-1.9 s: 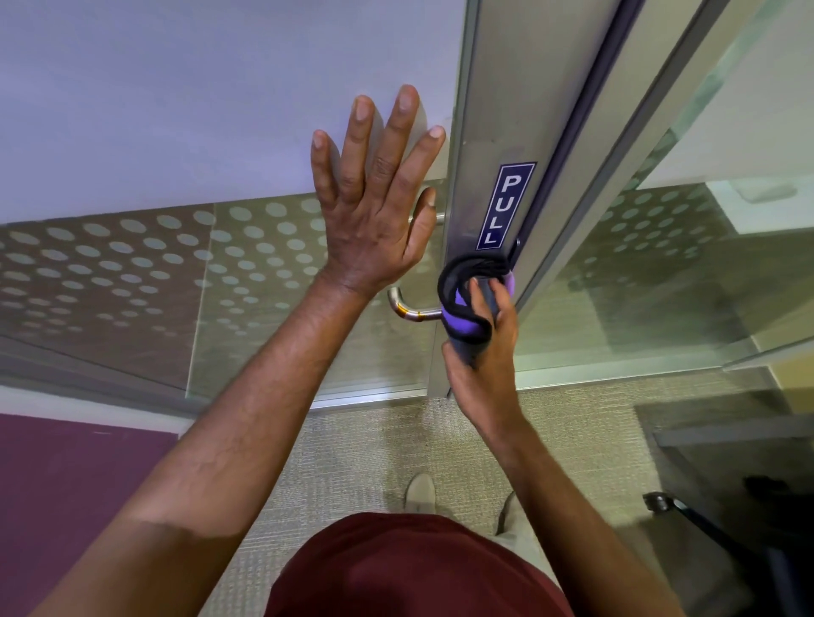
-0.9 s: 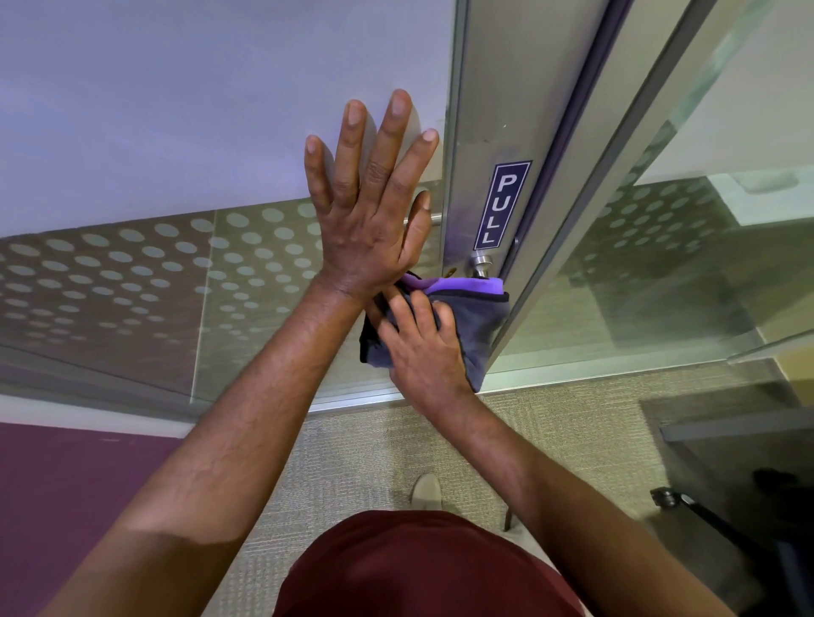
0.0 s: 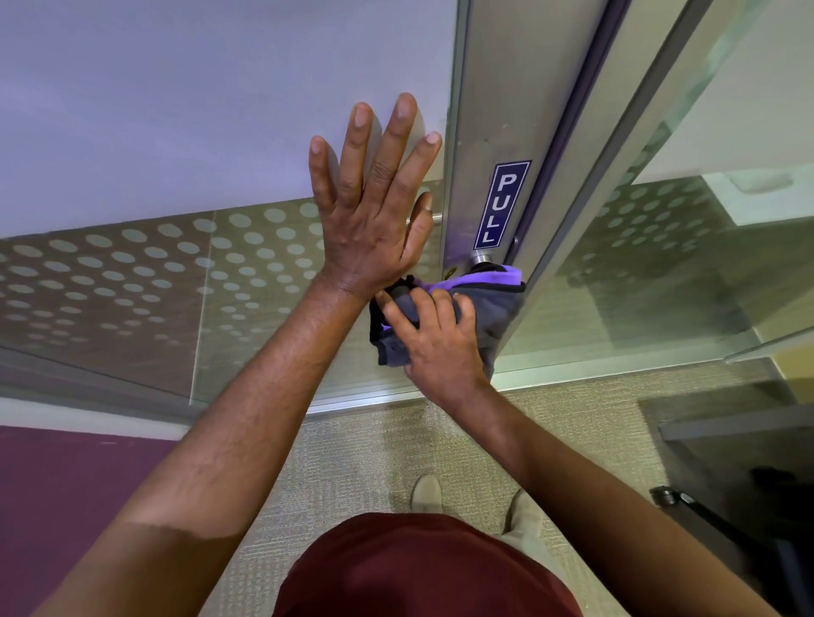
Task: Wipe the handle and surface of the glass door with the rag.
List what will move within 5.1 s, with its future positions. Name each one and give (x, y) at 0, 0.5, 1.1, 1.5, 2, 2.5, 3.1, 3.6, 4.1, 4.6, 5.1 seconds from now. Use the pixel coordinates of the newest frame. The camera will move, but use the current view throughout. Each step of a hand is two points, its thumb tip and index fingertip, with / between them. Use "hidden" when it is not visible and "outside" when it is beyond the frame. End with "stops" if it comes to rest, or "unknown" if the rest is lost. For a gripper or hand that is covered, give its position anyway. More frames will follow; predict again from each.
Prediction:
grey and purple rag: (455, 315) (478, 305) (436, 318) (463, 308) (501, 341) (490, 318) (433, 360) (417, 351) (440, 357) (425, 354) (431, 306)
right hand: (416, 350)/(390, 288) (450, 336)/(446, 293) (401, 353)/(369, 303) (431, 320)/(473, 282) (528, 328)/(518, 314) (474, 320)/(500, 299) (443, 336)/(446, 327) (431, 325)/(432, 319) (452, 342)/(442, 338) (437, 331)/(436, 329) (408, 335)/(446, 288)

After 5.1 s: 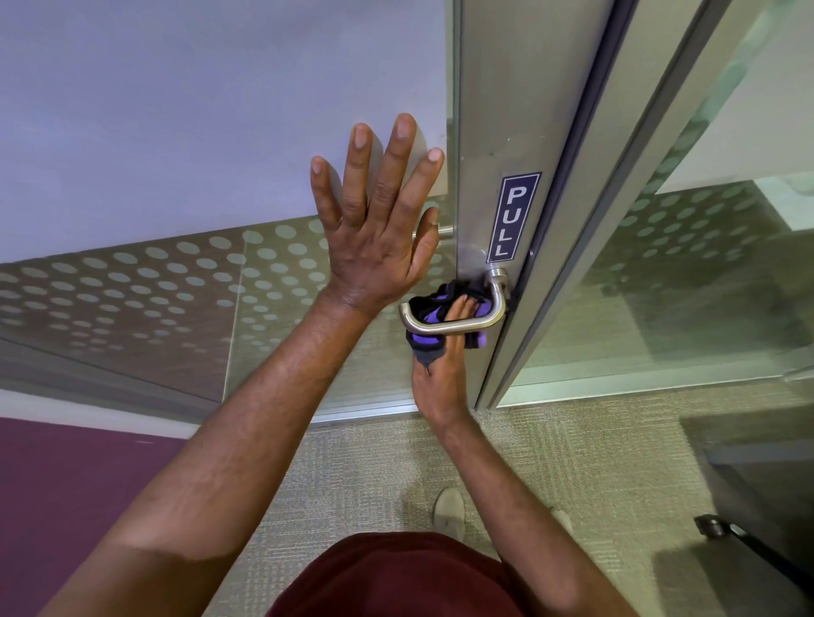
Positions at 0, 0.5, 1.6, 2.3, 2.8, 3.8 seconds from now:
grey and purple rag: (445, 321) (446, 309) (453, 304) (465, 358) (457, 357) (459, 351)
right hand: (421, 350)/(460, 302) (423, 325)/(443, 281) (427, 323)/(444, 280) (457, 366)/(480, 339) (475, 339)/(477, 334) (482, 331)/(488, 325)

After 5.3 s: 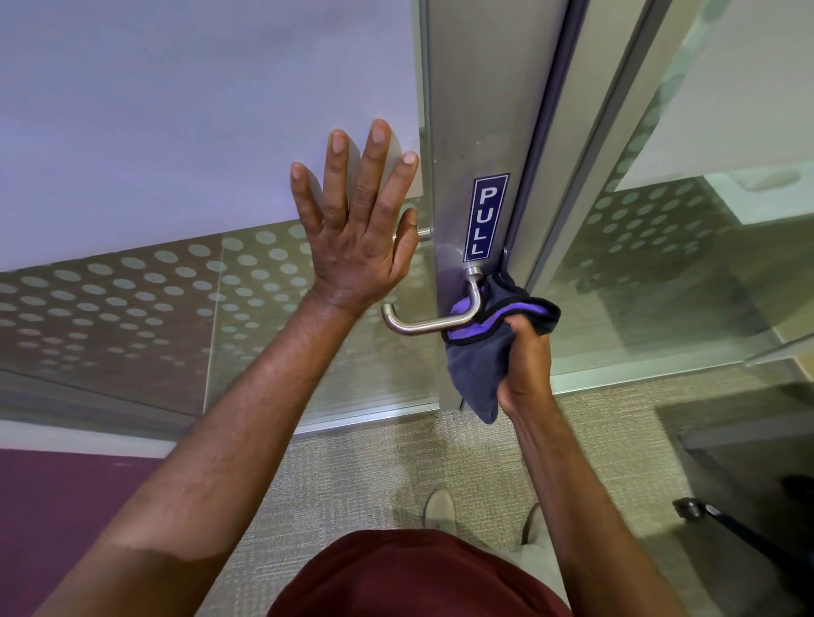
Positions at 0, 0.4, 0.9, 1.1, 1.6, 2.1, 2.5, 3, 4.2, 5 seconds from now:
grey and purple rag: (490, 337) (485, 332) (463, 306) (460, 300) (466, 269) (471, 295) (429, 323) (486, 316) (403, 390) (515, 433)
left hand: (393, 197)/(382, 146) (392, 198)/(380, 146) (394, 197)/(382, 145) (397, 200)/(385, 148) (397, 202)/(385, 146) (394, 200)/(384, 145) (393, 200)/(383, 145) (391, 201)/(381, 149) (390, 198)/(380, 145) (426, 290)/(424, 247)
right hand: (492, 323)/(485, 306) (480, 320)/(488, 282) (439, 332)/(432, 292) (452, 324)/(445, 281) (450, 304)/(437, 247) (445, 309)/(441, 300) (374, 348)/(371, 329) (482, 306)/(473, 293) (418, 353)/(400, 359) (546, 400)/(513, 404)

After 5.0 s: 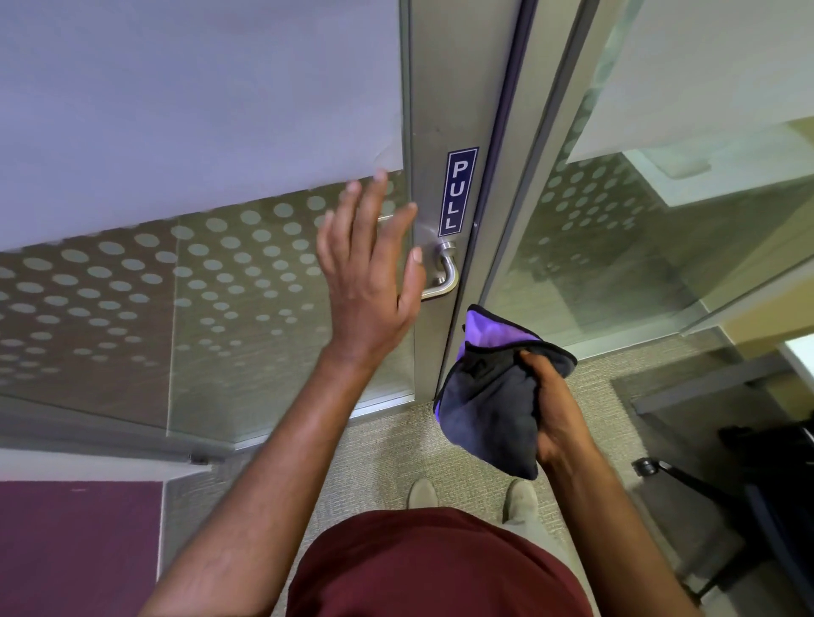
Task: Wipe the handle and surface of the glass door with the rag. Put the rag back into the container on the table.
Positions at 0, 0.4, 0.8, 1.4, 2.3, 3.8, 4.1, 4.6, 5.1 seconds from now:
grey and purple rag: (496, 388) (522, 398) (546, 412) (676, 407) outside outside outside outside outside
left hand: (411, 255)/(407, 215) (501, 380)/(466, 341) (512, 354)/(520, 365) (644, 328)/(651, 352) outside outside outside outside outside
right hand: (520, 356)/(492, 362) (544, 366)/(494, 359) (568, 376)/(534, 372) (723, 404)/(720, 381) outside outside outside outside outside

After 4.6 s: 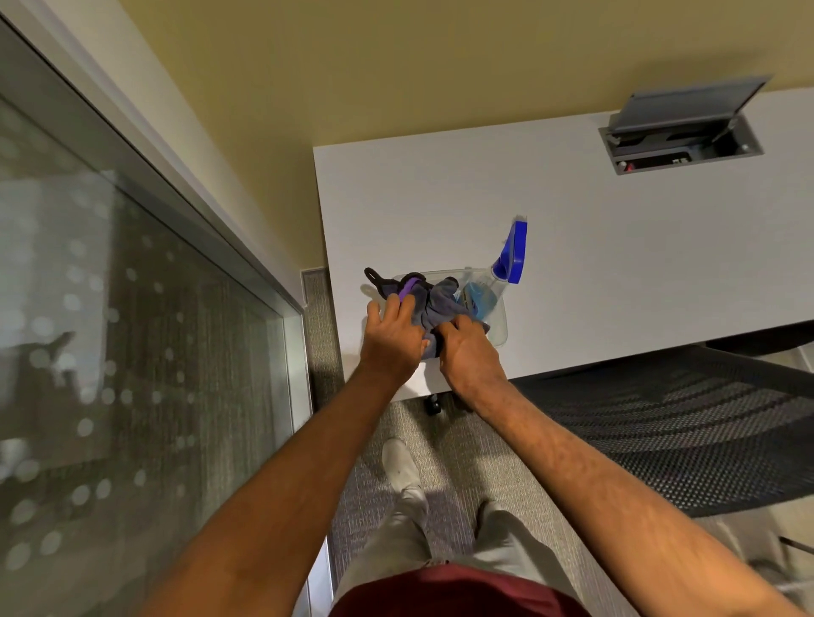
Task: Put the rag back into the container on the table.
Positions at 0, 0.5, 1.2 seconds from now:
left hand: (414, 344)/(402, 346) (421, 336)/(410, 330) (427, 334)/(417, 315)

